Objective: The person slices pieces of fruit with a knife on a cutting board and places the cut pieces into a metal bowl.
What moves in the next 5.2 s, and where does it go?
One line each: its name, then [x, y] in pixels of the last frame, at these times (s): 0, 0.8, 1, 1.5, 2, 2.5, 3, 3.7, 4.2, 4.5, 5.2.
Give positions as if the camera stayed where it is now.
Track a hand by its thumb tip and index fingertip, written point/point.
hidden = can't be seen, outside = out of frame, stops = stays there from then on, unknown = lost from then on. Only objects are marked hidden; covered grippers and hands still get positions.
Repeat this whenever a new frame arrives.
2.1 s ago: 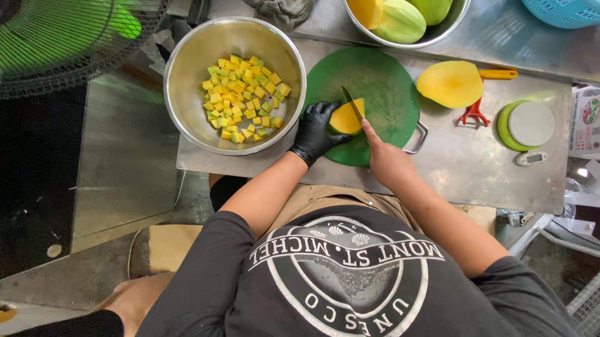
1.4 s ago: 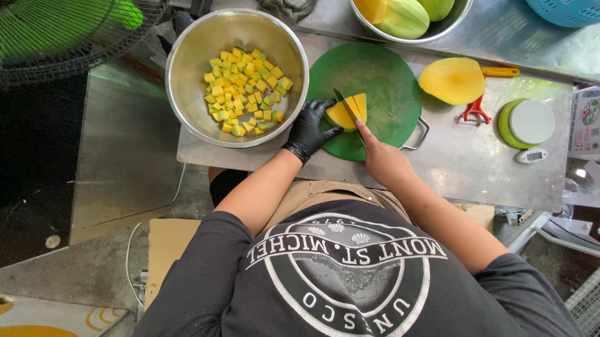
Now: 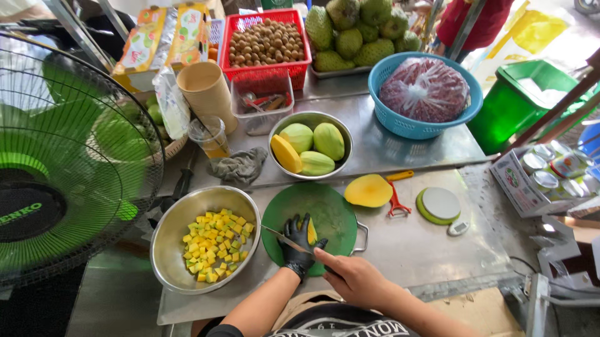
large black-handled kitchen knife: [296, 246] [341, 240] [340, 241] [349, 237] [348, 238] [343, 224] [326, 222] [321, 225] [316, 224] stops
left hand: [326, 241]/[307, 213] [325, 241]/[297, 209] [317, 239]/[305, 208] [323, 239]/[300, 208] [319, 242]/[298, 211] [319, 245]/[295, 215] [317, 240]/[300, 213] [319, 240]/[300, 212] [319, 244]/[299, 216] [191, 221]/[173, 198] [313, 245]/[295, 217]
right hand: [328, 278]/[318, 248] [356, 269]/[362, 233] [355, 269]/[362, 233] [360, 264]/[366, 240] [359, 263]/[362, 234] [352, 245]/[350, 216] [338, 247]/[329, 223] [342, 252]/[330, 228] [333, 251]/[324, 226] stops

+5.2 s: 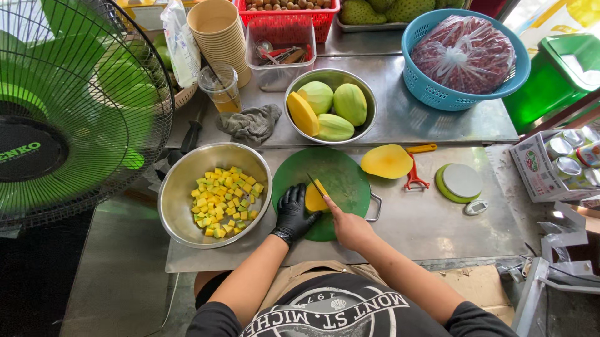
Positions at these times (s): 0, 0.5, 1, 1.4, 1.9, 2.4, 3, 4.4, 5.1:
large black-handled kitchen knife: [322, 194] [322, 193] [329, 204] [334, 205] [336, 187] [344, 180] [320, 195] [323, 194] [318, 195]
right hand: [335, 221]/[329, 194] [335, 221]/[328, 194] [347, 234]/[339, 206] [348, 224]/[339, 197] [349, 211]/[343, 185] [350, 204]/[348, 176] [341, 223]/[329, 195] [337, 215]/[329, 188] [332, 217]/[325, 189]

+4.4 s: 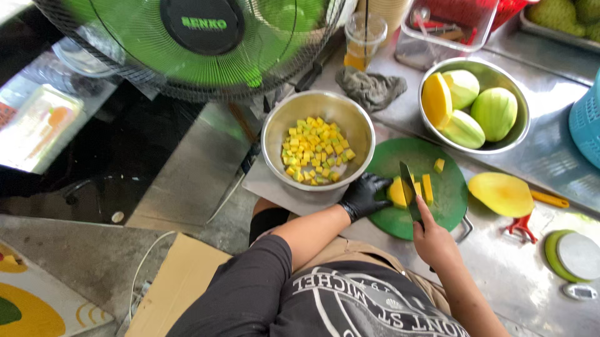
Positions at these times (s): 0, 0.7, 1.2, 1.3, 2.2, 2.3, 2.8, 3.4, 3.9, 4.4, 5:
large black-handled kitchen knife: [412, 198] [407, 197] [410, 198] [407, 200] [419, 187] [438, 190] [407, 221] [412, 181] [371, 164] [458, 225] [452, 226]
small yellow mango wedge: [399, 193] [397, 190] [397, 191] [396, 191] [394, 184] [397, 186] [411, 185] [409, 139] hidden hidden hidden
small mango cube: [439, 166] [439, 166] [439, 166] [439, 166] [439, 166] [439, 166] [439, 166] [439, 166] [439, 166] [439, 166] [404, 191]
left hand: [390, 206]/[390, 182] [386, 202]/[386, 182] [386, 202]/[384, 183] [386, 202]/[385, 184] [389, 197]/[387, 177] [392, 191]/[387, 165] [421, 192]/[422, 170] [419, 145]/[423, 125] [318, 131]/[317, 124] [432, 176]/[434, 148] [400, 209]/[410, 179]
right hand: [416, 225]/[422, 196] [411, 225]/[417, 195] [414, 228]/[419, 197] [411, 230]/[416, 200] [418, 211]/[429, 181] [436, 221]/[448, 197] [404, 226]/[417, 205] [406, 194]/[420, 163] [373, 184]/[378, 154] [454, 244]/[470, 223] [446, 244]/[461, 223]

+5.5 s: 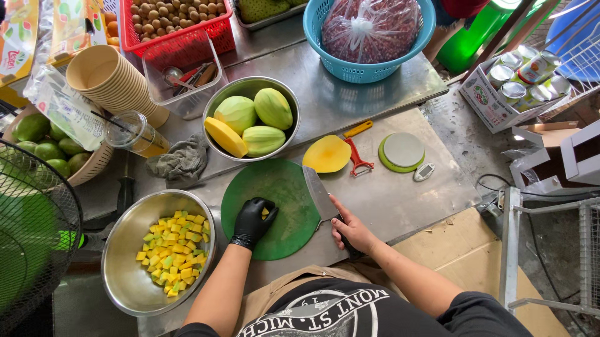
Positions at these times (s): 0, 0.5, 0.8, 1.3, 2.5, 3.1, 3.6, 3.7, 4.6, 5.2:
large black-handled kitchen knife: [324, 205] [326, 202] [324, 204] [324, 204] [323, 201] [328, 197] [329, 197] [327, 197] [330, 202] [362, 195]
small mango cube: [265, 213] [224, 214] hidden hidden hidden hidden hidden hidden hidden hidden
left hand: [276, 210]/[272, 206] [238, 208]/[233, 201] [157, 230]/[146, 220] [279, 222]/[267, 193] [194, 263]/[170, 243] [179, 261]/[159, 238] [169, 263]/[168, 243] [165, 261]/[158, 239] [235, 136]/[234, 136] [322, 163]/[325, 125]
right hand: [332, 222]/[330, 196] [333, 220]/[331, 195] [332, 221]/[329, 196] [332, 221]/[330, 196] [327, 221]/[328, 193] [331, 218]/[333, 189] [332, 218]/[336, 189] [332, 219]/[335, 190] [336, 227]/[339, 196] [362, 228]/[376, 195]

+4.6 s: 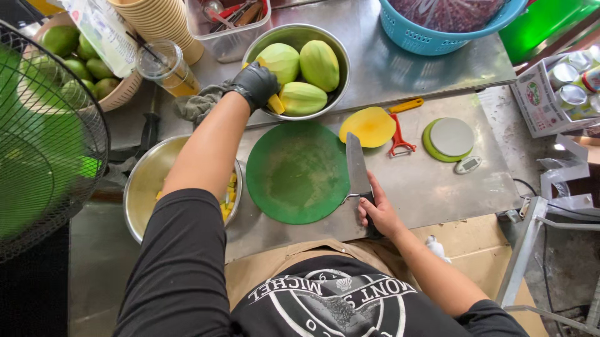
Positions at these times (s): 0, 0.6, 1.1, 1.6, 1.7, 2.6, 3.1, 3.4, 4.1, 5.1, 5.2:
large black-handled kitchen knife: [358, 176] [396, 174] [394, 173] [388, 167] [376, 162] [331, 171] [330, 171] [319, 171] [311, 169] [323, 161] [328, 156]
large peeled mango half: [367, 127] [367, 127] [383, 125] [326, 154] [305, 164] [302, 172] [304, 173] [299, 169] [297, 161] [290, 182] [291, 180]
left hand: [268, 89]/[267, 89] [357, 134]/[368, 93] [382, 144]/[367, 97] [325, 176]/[303, 130] [313, 190]/[284, 145] [312, 196]/[277, 155] [312, 192]/[283, 158] [303, 183]/[280, 160] [298, 179]/[280, 161] [292, 181]/[281, 158] [292, 179]/[280, 159]
right hand: [361, 202]/[368, 171] [390, 208]/[409, 177] [389, 208]/[403, 177] [378, 195]/[398, 170] [374, 189]/[389, 167] [346, 198]/[347, 192] [348, 196]/[352, 189] [340, 195]/[344, 186] [332, 191]/[341, 186] [338, 179]/[348, 174] [340, 176]/[350, 171]

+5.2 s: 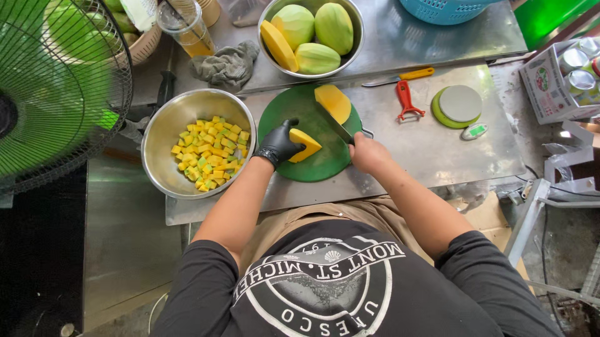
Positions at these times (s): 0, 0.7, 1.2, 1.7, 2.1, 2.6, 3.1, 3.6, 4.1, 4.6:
large black-handled kitchen knife: [338, 128] [339, 135] [332, 124] [308, 142] [310, 143] [309, 144] [314, 151] [320, 155] [318, 150] [336, 145]
large peeled mango half: [303, 145] [290, 119] [288, 127] [292, 125] [290, 120] [290, 117] [293, 119] [308, 132] [297, 137] [307, 161]
flat triangular mango slice: hidden hidden hidden hidden hidden hidden hidden hidden [321, 136] [346, 119]
left hand: [302, 149]/[291, 129] [262, 114]/[293, 98] [273, 117]/[280, 93] [271, 115]/[294, 109] [306, 126]/[287, 110] [308, 124]/[287, 105] [310, 129]/[293, 113] [314, 130]/[282, 121] [301, 133]/[288, 120] [301, 148]/[290, 148]
right hand: [350, 147]/[359, 144] [351, 153]/[342, 157] [354, 147]/[338, 153] [331, 168]/[324, 176] [327, 168]/[328, 174] [326, 171]/[329, 177] [326, 169]/[330, 174] [326, 166]/[333, 172] [327, 161]/[335, 165] [349, 161]/[354, 160]

